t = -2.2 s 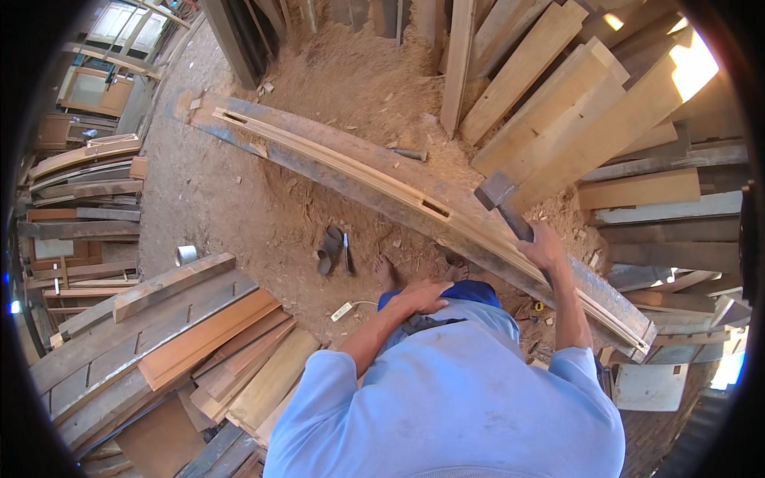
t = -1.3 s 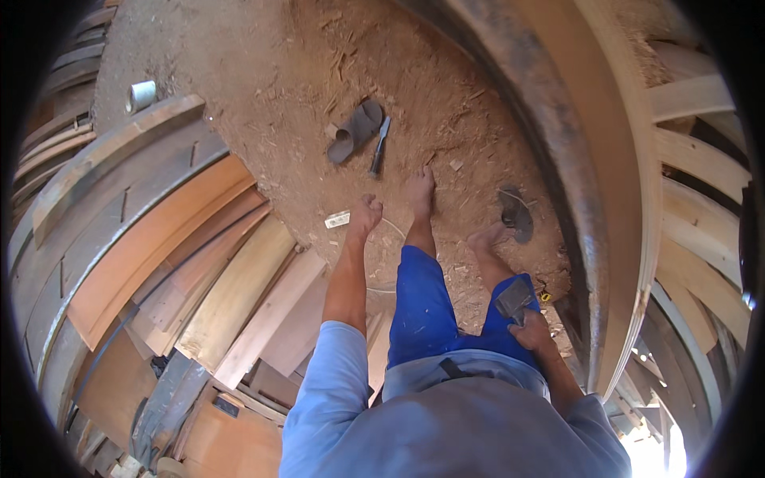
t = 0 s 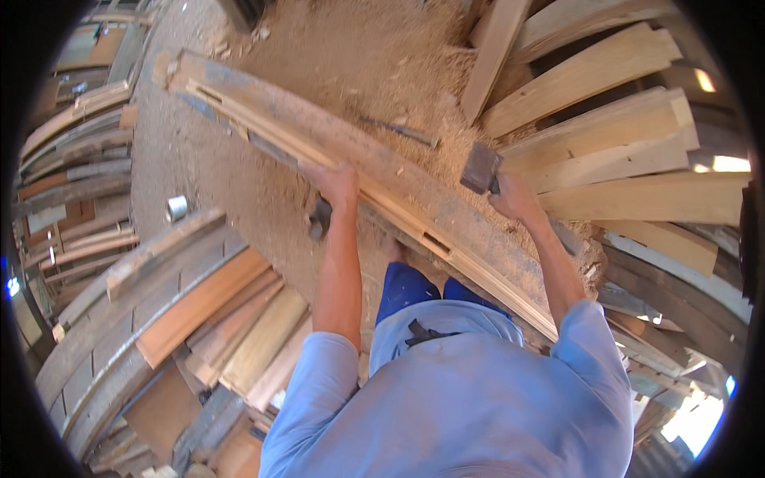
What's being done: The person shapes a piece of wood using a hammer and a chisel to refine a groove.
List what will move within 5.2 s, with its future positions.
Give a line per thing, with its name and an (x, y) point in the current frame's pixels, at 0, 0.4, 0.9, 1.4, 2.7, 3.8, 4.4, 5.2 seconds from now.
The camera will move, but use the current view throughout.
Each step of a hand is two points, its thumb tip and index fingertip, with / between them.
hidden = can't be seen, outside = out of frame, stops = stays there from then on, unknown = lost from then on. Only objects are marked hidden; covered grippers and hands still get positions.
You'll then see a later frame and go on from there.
square-headed hammer: (493, 177) (423, 140) (420, 139) (457, 164) (600, 278) (541, 190) (590, 219) (563, 230)
long narrow chisel with wooden handle: (403, 130) (403, 130) (403, 130) (427, 160) (337, 210) (405, 253) (477, 286) (482, 278)
left hand: (343, 159)/(302, 163) (342, 169)/(296, 168) (344, 169)/(298, 166) (332, 156)/(289, 160) (345, 203)/(332, 197) (429, 229)/(415, 238) (508, 318)/(511, 310) (508, 304)/(514, 297)
right hand: (495, 196)/(498, 186) (433, 152)/(436, 145) (427, 144)/(429, 142) (443, 173)/(447, 168) (554, 324)/(548, 275) (500, 256)/(495, 222) (552, 265)/(549, 237) (535, 285)/(529, 261)

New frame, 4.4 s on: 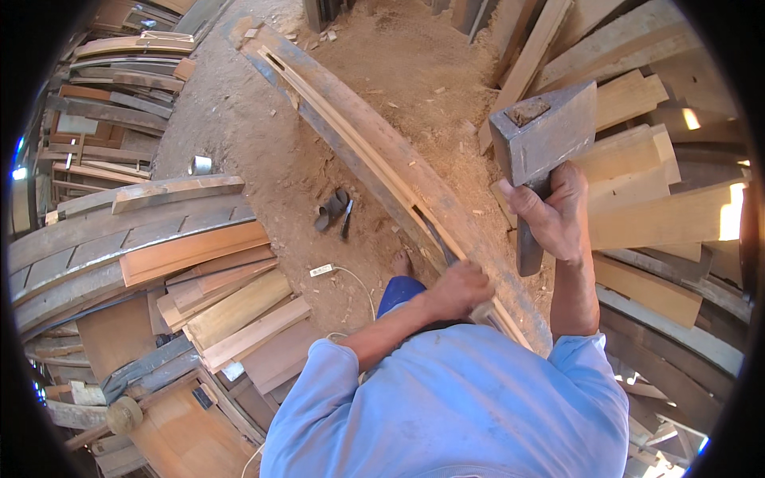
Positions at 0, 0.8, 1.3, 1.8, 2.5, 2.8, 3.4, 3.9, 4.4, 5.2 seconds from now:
square-headed hammer: (538, 155) (519, 171) (536, 141) (523, 151) (557, 188) (557, 191) (510, 217) (501, 194) (500, 288) (429, 326)
long grooved wooden plank with mortises: (418, 213) (418, 213) (418, 213) (418, 213) (418, 213) (418, 213) (418, 213) (431, 225) (450, 235) (407, 281)
long narrow chisel with wooden handle: (454, 263) (459, 261) (408, 185) (475, 271) (452, 254) (376, 163) (484, 210) (460, 169) (479, 183) (479, 183)
left hand: (478, 305)/(482, 294) (480, 293)/(486, 285) (444, 180)/(437, 179) (489, 271)/(493, 263) (486, 298)/(492, 288) (419, 172)/(411, 161) (508, 287)/(522, 274) (419, 219)/(428, 207) (435, 225)/(456, 213) (395, 258)/(412, 263)
right hand: (508, 186)/(508, 171) (497, 214)/(493, 194) (504, 184)/(504, 166) (506, 199)/(509, 187) (529, 217)/(530, 203) (530, 222)/(532, 204) (502, 230)/(492, 223) (501, 218)/(510, 211) (474, 284)/(481, 288) (404, 325)/(418, 329)

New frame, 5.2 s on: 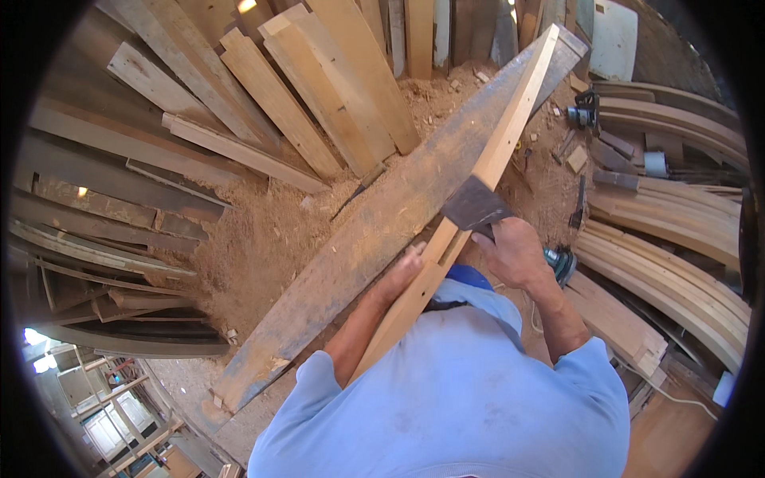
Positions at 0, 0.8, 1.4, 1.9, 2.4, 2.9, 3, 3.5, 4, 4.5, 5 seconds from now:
square-headed hammer: (479, 213) (470, 221) (491, 206) (471, 172) (372, 173) (374, 201) (374, 205) (362, 191) stops
long grooved wooden plank with mortises: (445, 245) (445, 237) (428, 224) (394, 222) (390, 230) (388, 229) (390, 229) (388, 231) (390, 227) (390, 242) (397, 244)
long narrow chisel with wooden handle: (357, 192) (357, 192) (357, 192) (357, 192) (357, 192) (357, 192) (357, 192) (361, 176) (367, 173) (393, 220) (400, 228)
left hand: (420, 259)/(431, 244) (414, 250)/(433, 252) (404, 286)/(405, 241) (375, 266)/(369, 242) (377, 270)/(370, 258) (380, 266)/(373, 254) (381, 266)/(373, 254) (381, 270)/(373, 256) (364, 280)/(361, 270) (369, 288)/(370, 280) (373, 293)/(373, 287)
right hand: (480, 239)/(484, 223) (474, 246)/(480, 234) (475, 222)/(478, 228) (460, 192)/(467, 192) (380, 176)/(379, 173) (388, 179)/(381, 180) (388, 180)/(380, 181) (381, 166)/(371, 167) (435, 130)/(410, 133) (425, 197)/(414, 200) (418, 218)/(413, 223)

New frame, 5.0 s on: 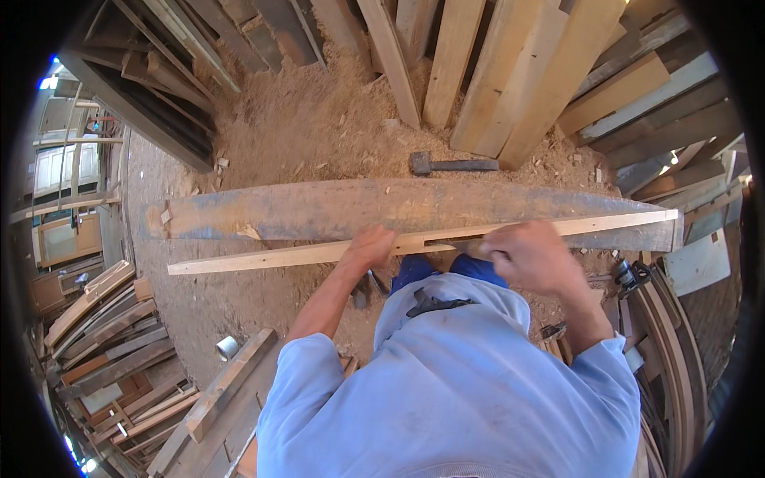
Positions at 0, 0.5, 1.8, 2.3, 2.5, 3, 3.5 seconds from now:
long narrow chisel with wooden handle: (476, 249) (467, 244) (513, 235) (481, 236) (507, 236) (472, 242) (533, 242)
left hand: (383, 252)/(387, 246) (380, 249)/(387, 241) (380, 247)/(387, 234) (378, 244)/(387, 231) (381, 242)/(387, 233) (379, 248)/(387, 233) (380, 238)/(387, 223)
right hand: (497, 258)/(487, 254) (488, 252)/(481, 247) (544, 240)/(538, 223) (508, 243)/(507, 228) (542, 243)/(540, 227) (506, 255)/(510, 243) (578, 251)/(575, 232)

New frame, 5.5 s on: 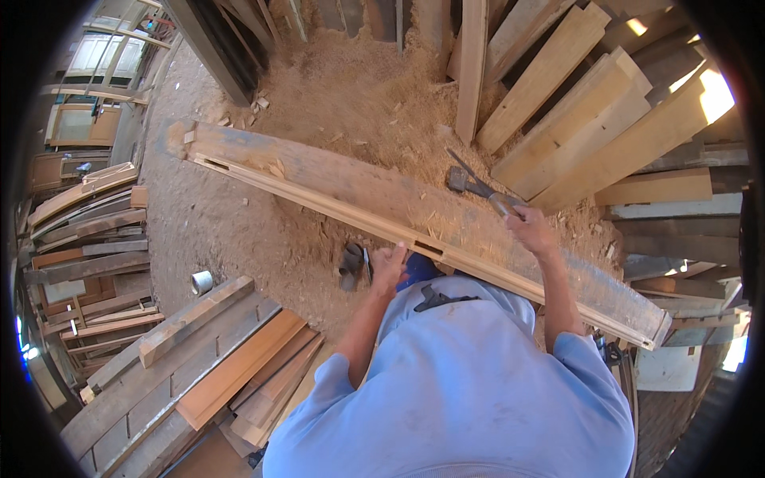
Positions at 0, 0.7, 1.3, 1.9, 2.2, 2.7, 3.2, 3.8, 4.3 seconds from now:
long grooved wooden plank with mortises: (424, 246) (427, 264) (371, 278) (271, 284) (566, 183) (577, 297) (502, 283) (503, 248) (448, 221)
long narrow chisel with wooden handle: (488, 191) (459, 159) stops
left hand: (405, 245)/(392, 242) (390, 261)/(397, 240) (222, 222)/(262, 174) unknown
right hand: (506, 220)/(507, 222) (490, 294)/(502, 279) (409, 304)/(421, 273) (346, 348)/(369, 292) (394, 382)/(424, 307) (646, 358)/(648, 302) (547, 305)/(533, 273) (520, 264)/(516, 263) (461, 240)/(473, 211)

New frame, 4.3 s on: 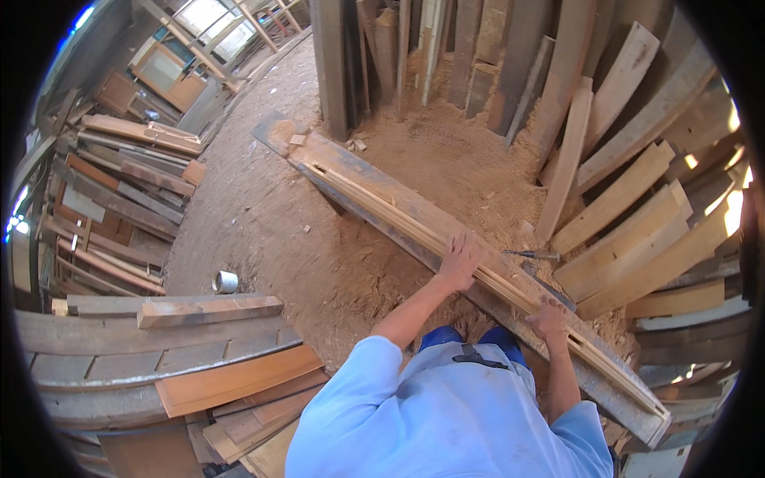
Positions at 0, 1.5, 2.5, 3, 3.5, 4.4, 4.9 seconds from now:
square-headed hammer: (546, 287) (533, 295) (467, 224) (447, 234) (463, 234) (476, 225) (430, 232)
long grooved wooden plank with mortises: (526, 301) (481, 277) (485, 284) (473, 267) stops
wide flat chisel with dark handle: (410, 331) (410, 331) (410, 331) (410, 331) (406, 336) (420, 341) (299, 285)
left hand: (471, 276)/(479, 249) (437, 260)/(417, 256) (442, 248)/(412, 250) (433, 291)/(433, 282) (405, 344)/(407, 344) (423, 341)/(424, 341) (299, 279)/(293, 269)
right hand: (530, 320)/(545, 298) (543, 305)/(545, 296) (465, 233)/(467, 224) (444, 256)/(454, 234) (452, 255)/(457, 230) (464, 255)/(475, 228) (431, 253)/(442, 233)

